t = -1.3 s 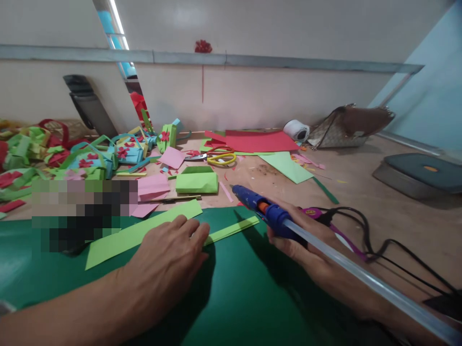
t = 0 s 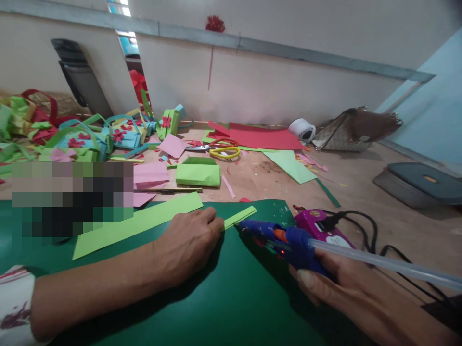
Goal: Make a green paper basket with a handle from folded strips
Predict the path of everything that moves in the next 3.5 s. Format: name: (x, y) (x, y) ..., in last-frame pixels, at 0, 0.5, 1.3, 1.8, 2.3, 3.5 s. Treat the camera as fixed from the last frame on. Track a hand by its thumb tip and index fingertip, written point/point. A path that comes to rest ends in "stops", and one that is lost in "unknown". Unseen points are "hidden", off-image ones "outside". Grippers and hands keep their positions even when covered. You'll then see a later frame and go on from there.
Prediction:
blue hot glue gun: (289, 243) (284, 237) (282, 233) (291, 228) (298, 221) (315, 220)
left hand: (215, 229)/(211, 239) (224, 226)/(216, 231) (223, 223)/(217, 230) (222, 224)/(217, 232) (216, 225)/(219, 231) (219, 236)/(229, 230)
right hand: (293, 270)/(295, 277) (286, 265)/(295, 278) (276, 262)/(292, 280) (290, 257)/(310, 293) (299, 250)/(312, 279) (305, 244)/(324, 272)

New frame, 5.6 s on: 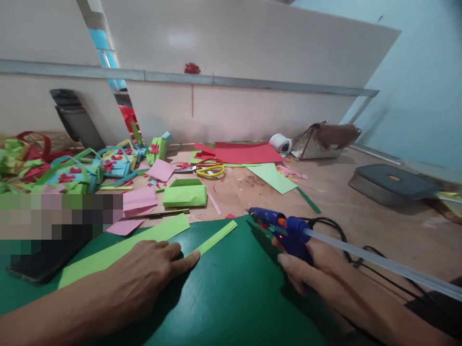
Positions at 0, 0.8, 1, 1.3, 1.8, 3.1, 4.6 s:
blue hot glue gun: (287, 230) (279, 224) (273, 228) (268, 225) (262, 223) (267, 220) (256, 222)
narrow folded green paper strip: (199, 251) (210, 238) (201, 250) (199, 253) (197, 254) (197, 244) (192, 247)
left hand: (163, 277)/(197, 263) (208, 258)/(206, 251) (219, 248)/(214, 230) (217, 242)/(213, 236) (217, 241)/(212, 235) (212, 227)/(220, 219) (217, 226)/(218, 226)
right hand: (283, 254)/(295, 281) (269, 247)/(288, 278) (265, 254)/(291, 290) (258, 246)/(280, 280) (254, 244)/(278, 278) (259, 241)/(271, 268) (248, 242)/(272, 274)

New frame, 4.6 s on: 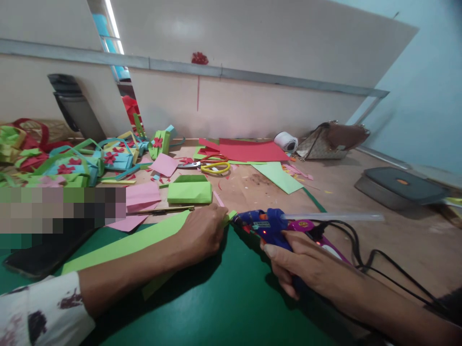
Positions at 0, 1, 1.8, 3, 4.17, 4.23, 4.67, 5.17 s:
blue hot glue gun: (269, 223) (271, 216) (281, 217) (283, 219) (272, 191) (268, 191) (251, 189) (251, 195)
narrow folded green paper strip: (198, 246) (199, 246) (201, 244) (191, 252) (217, 234) (225, 231) (243, 217) (221, 224)
wide green paper strip: (130, 241) (130, 241) (130, 241) (130, 241) (130, 241) (130, 241) (130, 241) (143, 240)
left hand: (223, 225)/(224, 225) (220, 229)/(225, 228) (218, 230)/(220, 236) (211, 232)/(236, 217) (207, 295)/(215, 251) (216, 291)/(222, 247) (237, 264)/(236, 238) (118, 258)/(135, 247)
right hand: (260, 245)/(285, 279) (262, 235)/(285, 269) (273, 231)/(286, 268) (275, 235)/(290, 272) (275, 208)/(268, 188) (274, 207)/(266, 183) (260, 202)/(250, 182) unknown

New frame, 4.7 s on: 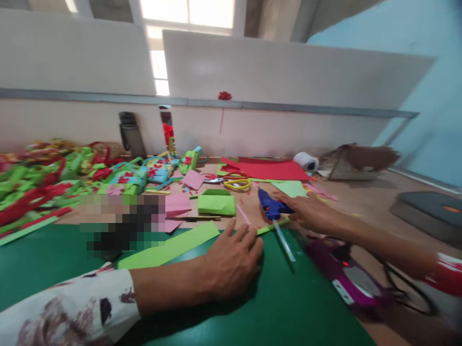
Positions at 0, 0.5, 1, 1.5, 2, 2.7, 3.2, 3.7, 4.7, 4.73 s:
blue hot glue gun: (271, 206) (270, 211) (270, 217) stops
narrow folded green paper strip: (264, 230) (243, 235) stops
wide green paper strip: (171, 248) (178, 243) (183, 247) (202, 291) (202, 287) (197, 286) stops
left hand: (261, 271)/(259, 248) (160, 254)/(170, 248) (166, 265)/(175, 270) (189, 304)/(192, 311) (167, 293)/(171, 312) (163, 293)/(154, 311) (162, 283)/(150, 307) (154, 283)/(145, 307) (156, 290)/(147, 311) (156, 290)/(147, 312)

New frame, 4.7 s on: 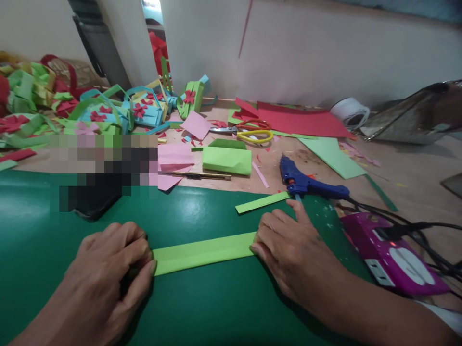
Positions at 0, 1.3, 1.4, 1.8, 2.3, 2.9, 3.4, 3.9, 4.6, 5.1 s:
wide green paper strip: (204, 252) (205, 249) (206, 254) (203, 255) (223, 249) (222, 240) (219, 238) stops
right hand: (256, 237)/(263, 254) (306, 260)/(277, 247) (312, 261)/(283, 247) (284, 268)/(264, 250) (270, 252)/(256, 252) (263, 232)/(268, 251) (263, 227)/(266, 244) (262, 226)/(265, 244) (264, 225)/(239, 216) (249, 253)/(227, 235)

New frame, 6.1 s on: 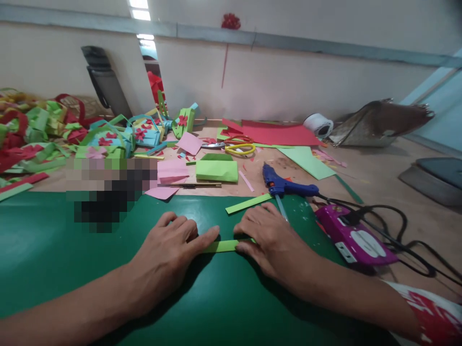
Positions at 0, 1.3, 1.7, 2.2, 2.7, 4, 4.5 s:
wide green paper strip: (223, 246) (204, 244) (204, 244) (207, 245) (209, 245) (213, 236) (214, 233)
left hand: (195, 239)/(219, 232) (164, 241)/(161, 258) (165, 238)/(159, 255) (161, 241)/(196, 224) (159, 263)/(190, 246) (221, 239)/(221, 245) (203, 226)/(202, 241)
right hand: (239, 240)/(239, 240) (240, 233)/(245, 246) (239, 233)/(244, 243) (240, 233)/(242, 242) (239, 233)/(243, 243) (246, 238)/(232, 234) (256, 230)/(240, 232)

